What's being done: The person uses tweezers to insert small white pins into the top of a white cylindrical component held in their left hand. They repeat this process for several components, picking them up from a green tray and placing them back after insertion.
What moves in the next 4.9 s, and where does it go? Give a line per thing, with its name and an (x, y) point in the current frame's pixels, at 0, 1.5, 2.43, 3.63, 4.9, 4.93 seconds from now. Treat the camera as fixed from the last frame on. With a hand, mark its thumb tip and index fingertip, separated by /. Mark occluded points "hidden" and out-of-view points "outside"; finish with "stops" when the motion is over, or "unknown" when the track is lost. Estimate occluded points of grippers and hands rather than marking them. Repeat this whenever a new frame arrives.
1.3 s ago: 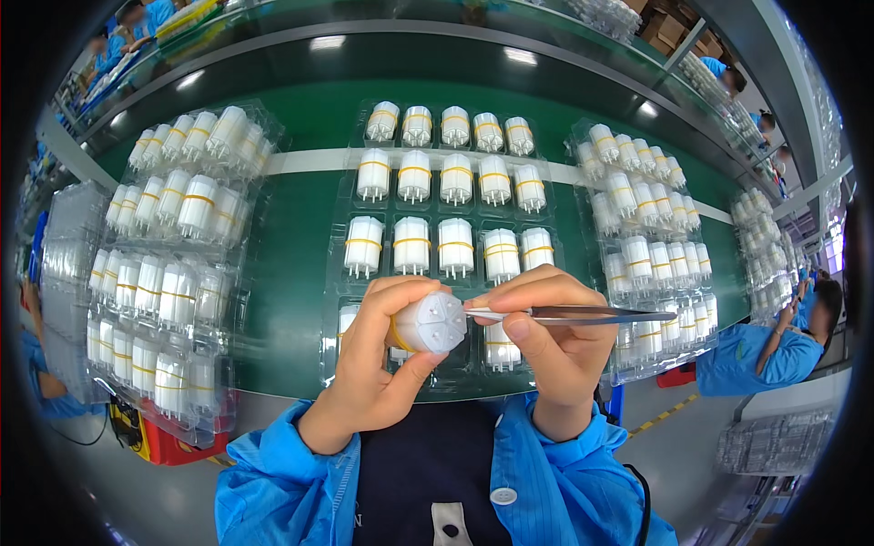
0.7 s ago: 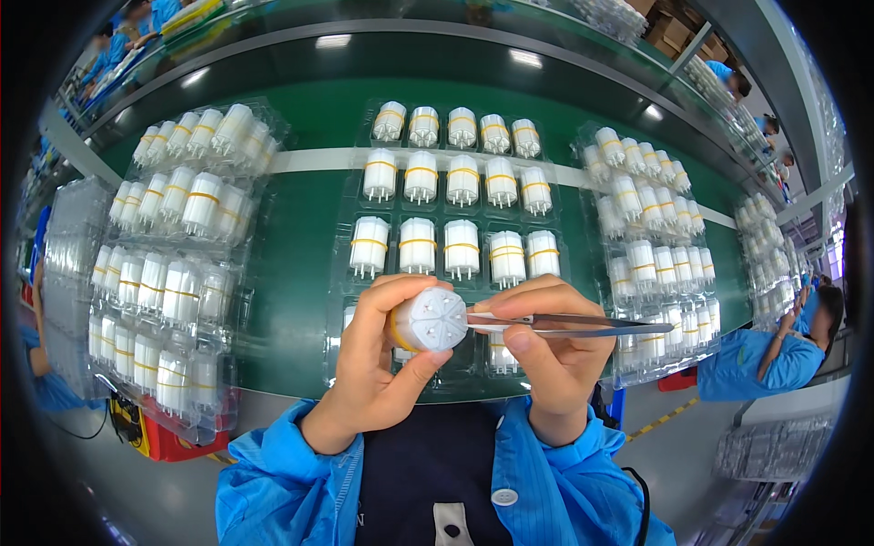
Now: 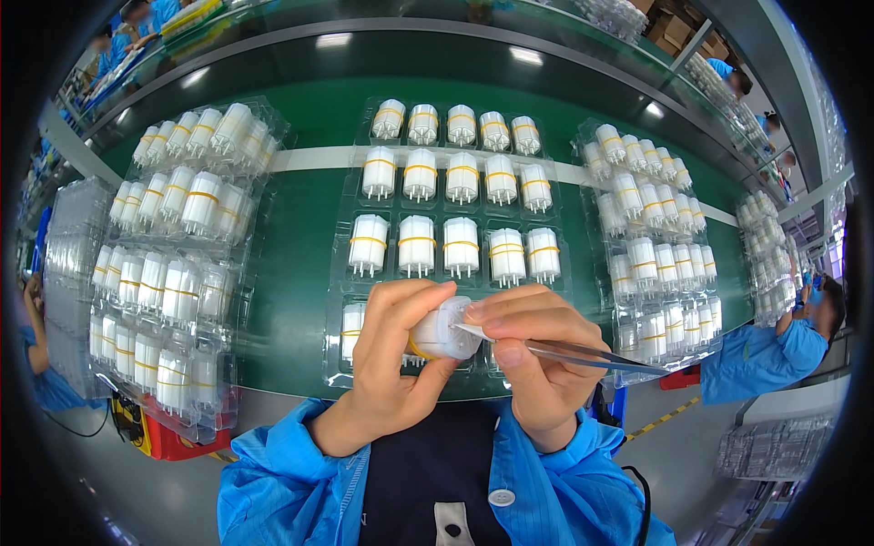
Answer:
metal tweezers with white tips: (563, 351) (595, 297) (641, 310) (540, 403) (527, 384) (527, 383)
white cylindrical component with yellow band: (441, 330) (441, 331) hidden (459, 332) stops
white cylindrical component with yellow band: (507, 343) (507, 343) (507, 343) (440, 376) (433, 367) (433, 367)
left hand: (452, 349)/(446, 289) (465, 368)/(434, 270) (496, 344)/(482, 307) (443, 387)/(449, 338) (426, 379)/(440, 326) (426, 379)/(440, 326)
right hand: (484, 344)/(487, 324) (558, 296)/(549, 272) (622, 299)/(611, 279) (467, 402)/(473, 386) (467, 387)/(468, 372) (467, 387)/(468, 372)

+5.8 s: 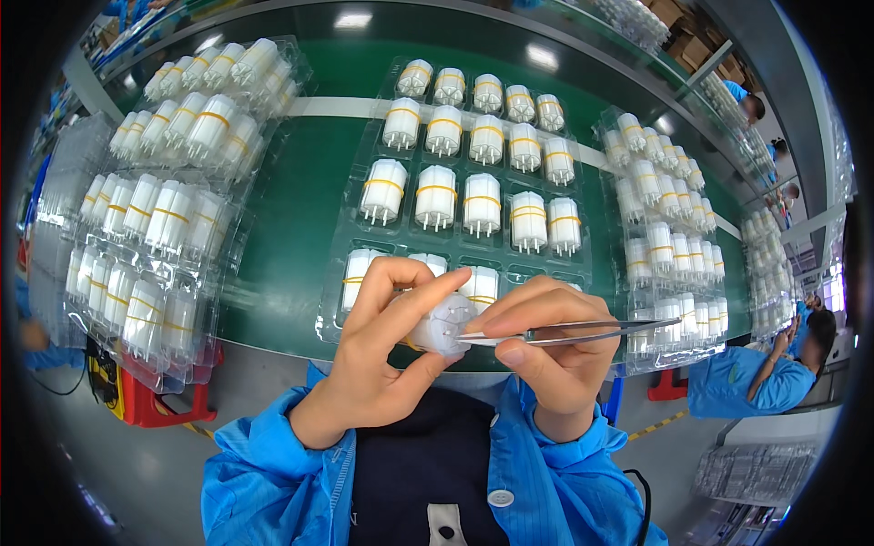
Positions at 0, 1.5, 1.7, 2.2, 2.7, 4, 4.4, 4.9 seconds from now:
metal tweezers with white tips: (568, 332) (563, 313) (563, 312) (563, 321) (560, 323) (564, 328) (568, 334) (566, 353)
left hand: (439, 351)/(467, 276) (437, 350)/(468, 274) (436, 351)/(469, 274) (434, 351)/(470, 275) (432, 346)/(468, 274) (452, 372)/(470, 300) (452, 368)/(464, 296) (457, 352)/(434, 267)
right hand: (494, 349)/(489, 324) (492, 334)/(489, 318) (489, 335)/(486, 318) (489, 338)/(487, 324) (482, 340)/(481, 327) (492, 339)/(492, 316) (486, 334)/(482, 317) (486, 363)/(489, 326)

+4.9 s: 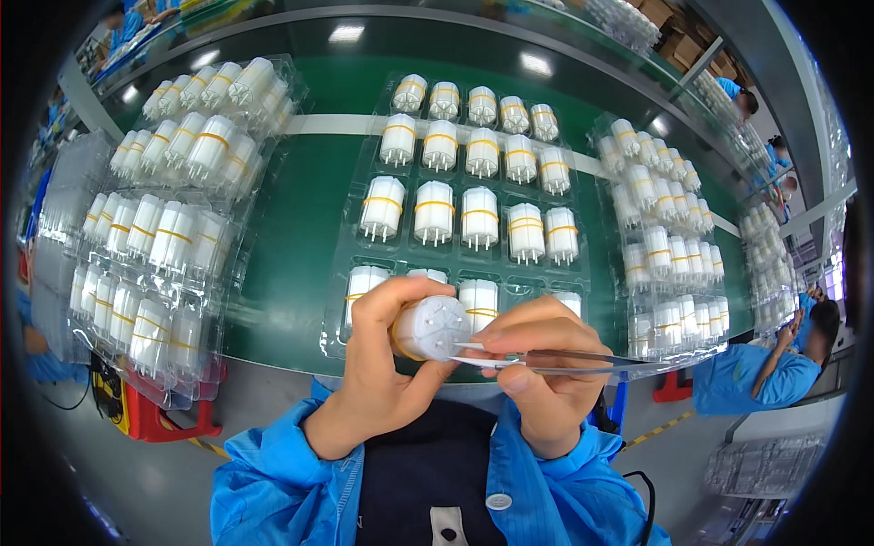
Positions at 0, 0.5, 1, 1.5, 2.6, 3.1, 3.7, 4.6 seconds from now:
metal tweezers with white tips: (565, 362) (557, 344) (556, 336) (553, 340) (559, 353) (559, 343) (563, 341) (553, 347)
white cylindrical component with yellow band: (432, 329) (445, 329) (446, 327) (444, 327) (446, 346) (446, 347) (448, 349) (436, 325)
left hand: (459, 364)/(434, 283) (443, 348)/(446, 284) (445, 344)/(447, 284) (444, 344)/(448, 281) (456, 380)/(462, 302) (455, 380)/(464, 305) (453, 380)/(467, 305) (443, 345)/(437, 283)
right hand: (488, 374)/(489, 339) (487, 345)/(488, 322) (491, 338)/(489, 321) (485, 342)/(486, 324) (486, 362)/(487, 337) (489, 351)/(491, 331) (492, 349)/(490, 335) (493, 351)/(490, 328)

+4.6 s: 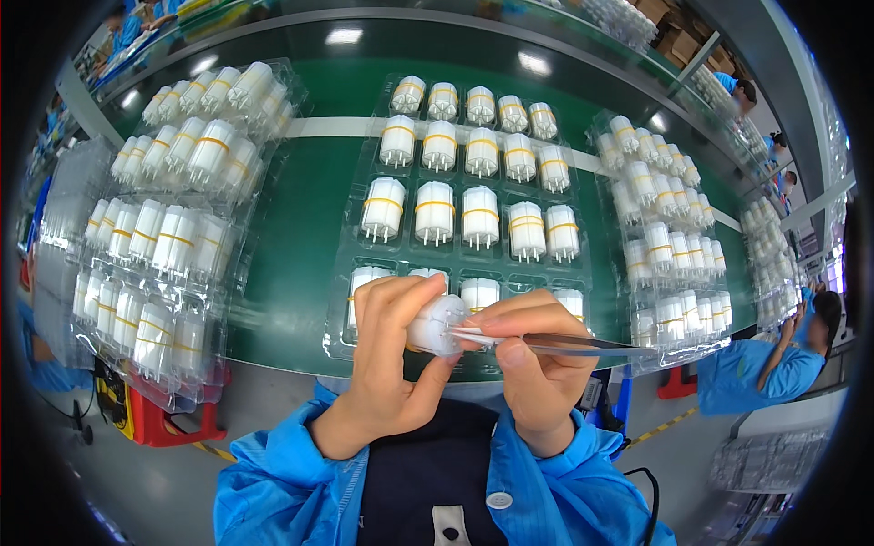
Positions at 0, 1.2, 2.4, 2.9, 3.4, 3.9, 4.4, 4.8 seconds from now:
white cylindrical component with yellow band: (437, 325) (438, 329) (438, 326) (436, 344) (435, 344) (437, 345) (439, 341) (423, 331)
left hand: (445, 344)/(437, 283) (441, 343)/(438, 290) (436, 348)/(447, 287) (448, 378)/(448, 302) (448, 378)/(449, 304) (450, 378)/(450, 304) (449, 369)/(451, 303) (439, 345)/(418, 284)
right hand: (494, 349)/(491, 326) (482, 347)/(482, 326) (466, 345)/(465, 329) (477, 356)/(477, 328) (477, 337)/(477, 317) (480, 340)/(483, 318) (475, 337)/(471, 322) (471, 353)/(472, 328)

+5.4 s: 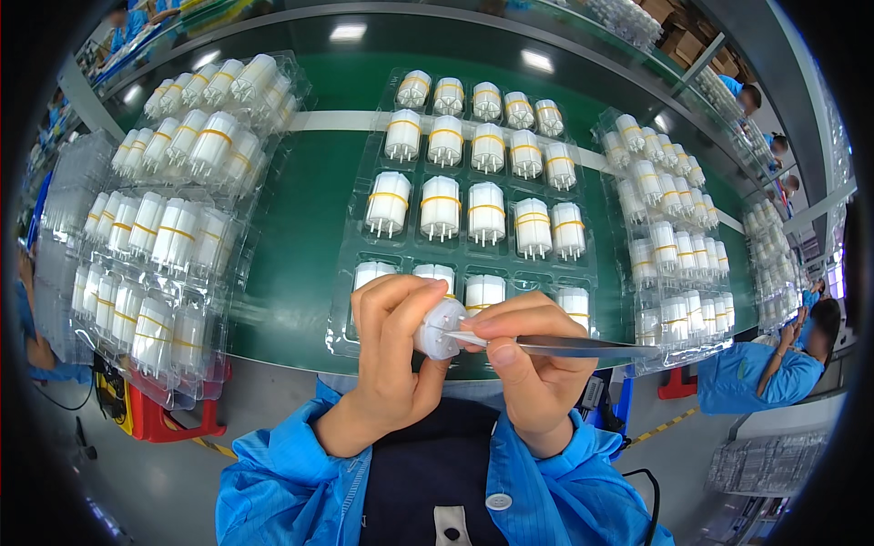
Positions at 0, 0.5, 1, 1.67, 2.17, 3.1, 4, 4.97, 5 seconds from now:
white cylindrical component with yellow band: (440, 329) (443, 329) (441, 323) (443, 322) (448, 344) (446, 346) (434, 334) (448, 328) (448, 328)
left hand: (435, 335)/(438, 285) (442, 337)/(445, 285) (446, 332)/(443, 282) (446, 332)/(447, 278) (454, 370)/(461, 295) (459, 380)/(460, 300) (454, 348)/(438, 293) (446, 336)/(450, 281) (447, 336)/(451, 281)
right hand: (479, 348)/(479, 326) (484, 348)/(485, 328) (479, 344)/(479, 323) (470, 338)/(472, 322) (491, 347)/(495, 325) (485, 348)/(487, 333) (509, 357)/(511, 321) (483, 340)/(487, 320) (483, 340)/(486, 321)

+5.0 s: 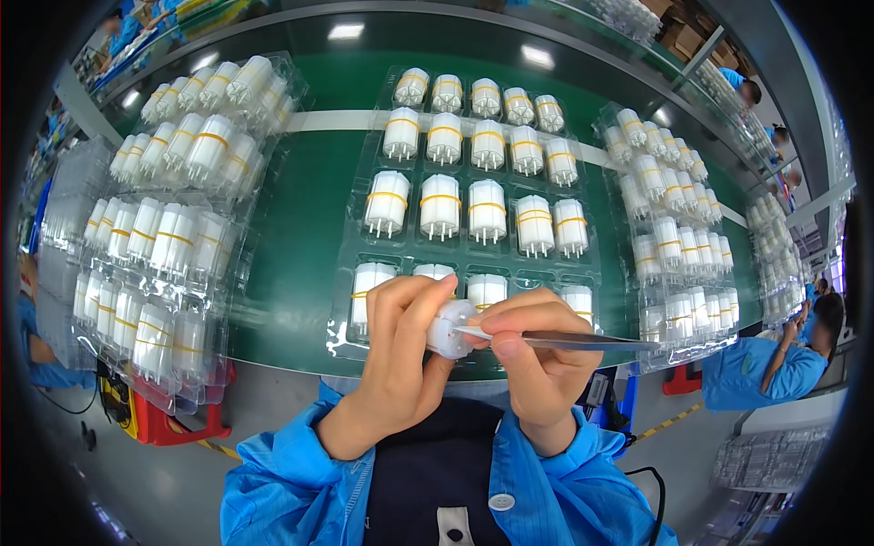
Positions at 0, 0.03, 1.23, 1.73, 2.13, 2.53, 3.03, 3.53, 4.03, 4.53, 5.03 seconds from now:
metal tweezers with white tips: (556, 340) (556, 341) (651, 292) (646, 296) (642, 300) (698, 416) (654, 366) (618, 347) (616, 341) (612, 344) (619, 340)
white cylindrical component with yellow band: (449, 329) (449, 329) (392, 306) (418, 301) (489, 352) (531, 323) (518, 343) (503, 339) (503, 343) (503, 353) (501, 357)
left hand: (448, 336)/(450, 281) (448, 337)/(451, 281) (420, 347)/(393, 250) (439, 341)/(409, 246) (512, 391)/(483, 285) (538, 356)/(537, 271) (527, 371)/(533, 283) (488, 362)/(520, 280) (489, 365)/(523, 283) (493, 377)/(530, 293) (496, 390)/(531, 299)
right hand: (485, 341)/(488, 321) (485, 341)/(487, 321) (625, 267)/(631, 262) (616, 273)/(622, 267) (609, 276)/(618, 269) (633, 393)/(696, 352) (605, 379)/(624, 345) (556, 342)/(566, 323) (551, 339)/(558, 320) (555, 348)/(559, 329) (560, 352)/(559, 332)

